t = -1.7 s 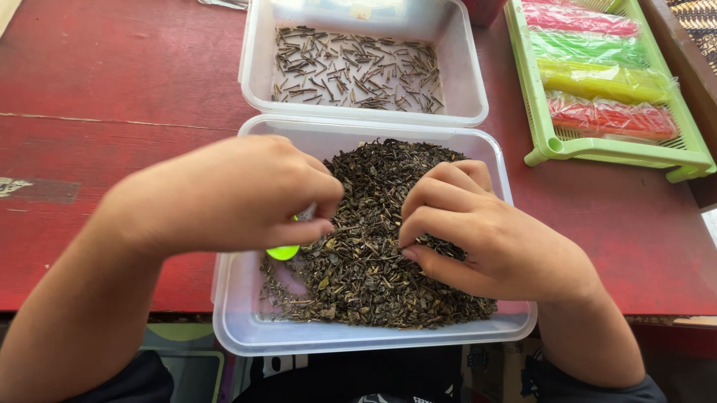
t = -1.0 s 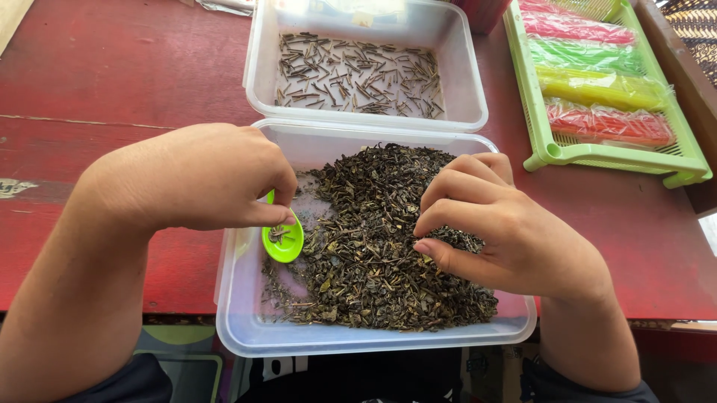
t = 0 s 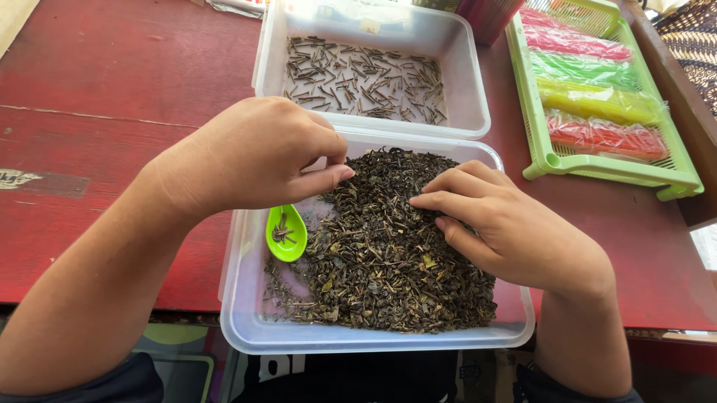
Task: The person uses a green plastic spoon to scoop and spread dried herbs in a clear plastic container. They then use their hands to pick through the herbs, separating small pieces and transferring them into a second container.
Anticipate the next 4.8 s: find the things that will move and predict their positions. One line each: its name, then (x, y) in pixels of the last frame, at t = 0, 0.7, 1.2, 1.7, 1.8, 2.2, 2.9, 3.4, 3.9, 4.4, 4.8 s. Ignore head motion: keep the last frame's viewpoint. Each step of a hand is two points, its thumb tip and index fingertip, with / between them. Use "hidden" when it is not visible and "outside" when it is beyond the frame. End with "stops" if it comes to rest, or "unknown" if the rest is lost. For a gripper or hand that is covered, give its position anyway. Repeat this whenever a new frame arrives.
left hand: (343, 175)/(311, 175) (329, 188)/(326, 189) (321, 182)/(314, 178) (326, 188)/(324, 186) (325, 190)/(324, 186) (327, 197)/(324, 186) (330, 199)/(324, 190) (329, 197)/(321, 191) (331, 201)/(330, 190) (328, 192)/(328, 195) (330, 192)/(328, 195)

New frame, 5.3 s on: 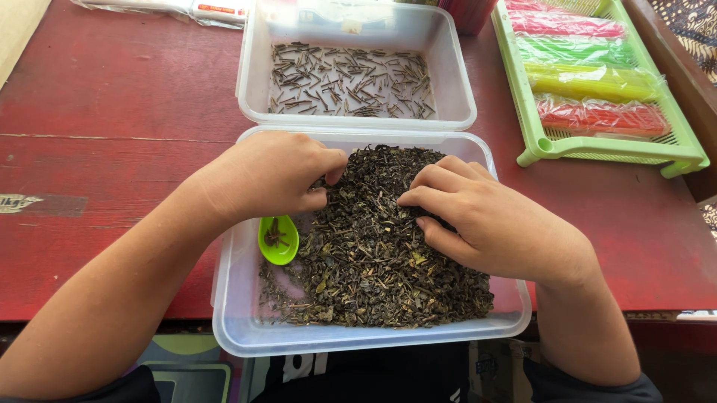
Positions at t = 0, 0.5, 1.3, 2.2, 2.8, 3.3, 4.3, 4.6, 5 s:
left hand: (318, 194)/(323, 184) (317, 204)/(320, 199) (323, 189)/(322, 194) (313, 193)/(319, 199) (315, 192)/(319, 192) (311, 195)/(318, 192) (321, 188)/(316, 192) (315, 189)/(315, 196) (271, 222)/(263, 232)

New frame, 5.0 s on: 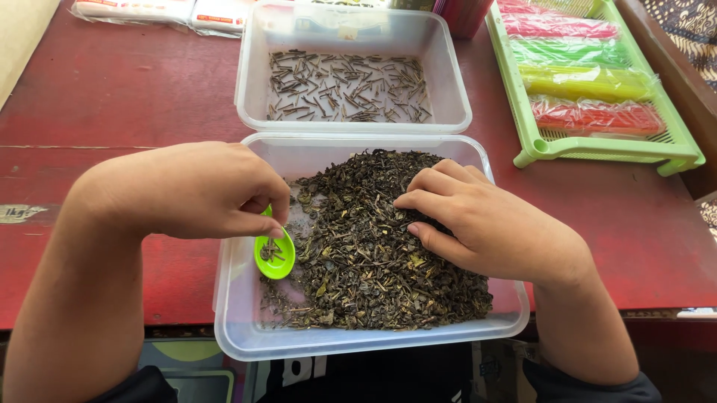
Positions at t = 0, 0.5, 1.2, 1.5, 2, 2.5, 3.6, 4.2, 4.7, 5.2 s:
left hand: (270, 227)/(262, 238) (315, 192)/(316, 198) (312, 195)/(305, 200) (303, 202)/(302, 208) (307, 194)/(299, 197) (310, 191)/(305, 195) (306, 208)/(304, 201) (268, 200)/(261, 207) (264, 172)/(241, 164) (276, 188)/(261, 186)

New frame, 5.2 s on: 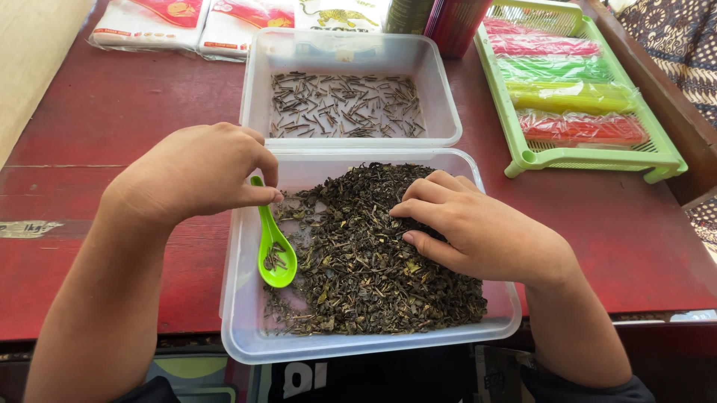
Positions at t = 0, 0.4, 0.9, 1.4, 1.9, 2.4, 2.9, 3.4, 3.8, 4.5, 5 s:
green plastic spoon: (273, 241) (273, 243) (269, 245) (260, 227) (261, 226) (267, 205) (248, 202) (265, 227) (286, 268) (329, 153) (341, 91)
left hand: (278, 199)/(265, 197) (277, 206)/(255, 196) (269, 197)/(245, 196) (259, 166)/(239, 172) (257, 157)/(235, 169) (251, 127)/(227, 149) (249, 104)/(229, 133) (290, 121)/(262, 156) (337, 158)/(304, 189) (220, 49)/(228, 93) (240, 68)/(220, 105)
right hand: (405, 239)/(392, 220) (404, 237)/(391, 218) (354, 268)/(369, 261) (290, 275)/(288, 249) (290, 264)/(282, 258) (294, 238)/(287, 239) (293, 242)/(298, 240) (302, 223)/(272, 213) (305, 229)/(284, 225) (362, 155)/(361, 145) (371, 122)/(371, 108)

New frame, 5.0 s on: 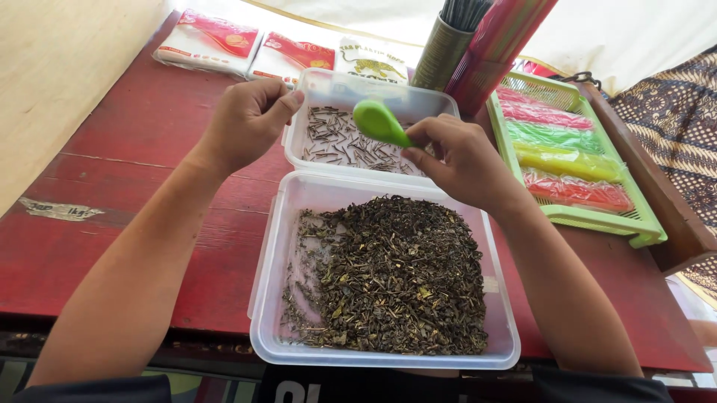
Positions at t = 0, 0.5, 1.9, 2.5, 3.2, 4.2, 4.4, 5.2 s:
green plastic spoon: (387, 127) (484, 221) (485, 279) (483, 299) (491, 336) (487, 318) (443, 330) (382, 250)
left hand: (298, 96)/(276, 123) (307, 105)/(276, 132) (331, 135)/(300, 152) (374, 188)/(341, 200) (361, 185)/(338, 193) (366, 181)/(341, 193) (360, 156)/(332, 178) (355, 143)/(322, 168)
right hand: (404, 155)/(406, 144) (502, 226)/(487, 224) (507, 270)/(499, 270) (512, 313)/(505, 303) (499, 356)/(516, 341) (531, 322)/(503, 313) (483, 327)/(451, 319) (412, 250)/(390, 241)

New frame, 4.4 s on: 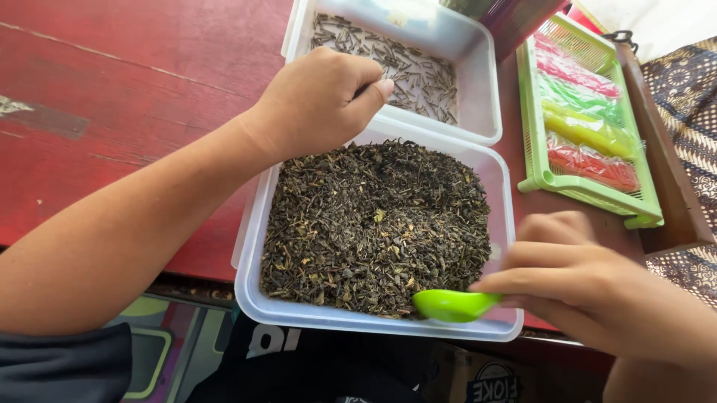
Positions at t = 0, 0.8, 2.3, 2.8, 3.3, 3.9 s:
green plastic spoon: (464, 305) (402, 204) (312, 256) (332, 242) (392, 215) (402, 275)
left hand: (386, 83)/(347, 107) (383, 64)/(338, 91) (384, 66)/(339, 92) (386, 68)/(341, 93) (389, 72)/(343, 94) (389, 73)/(342, 93)
right hand: (515, 309)/(473, 293) (438, 210)/(414, 196) (343, 256)/(345, 250) (370, 242)/(373, 245) (424, 219)/(429, 221) (425, 272)/(457, 275)

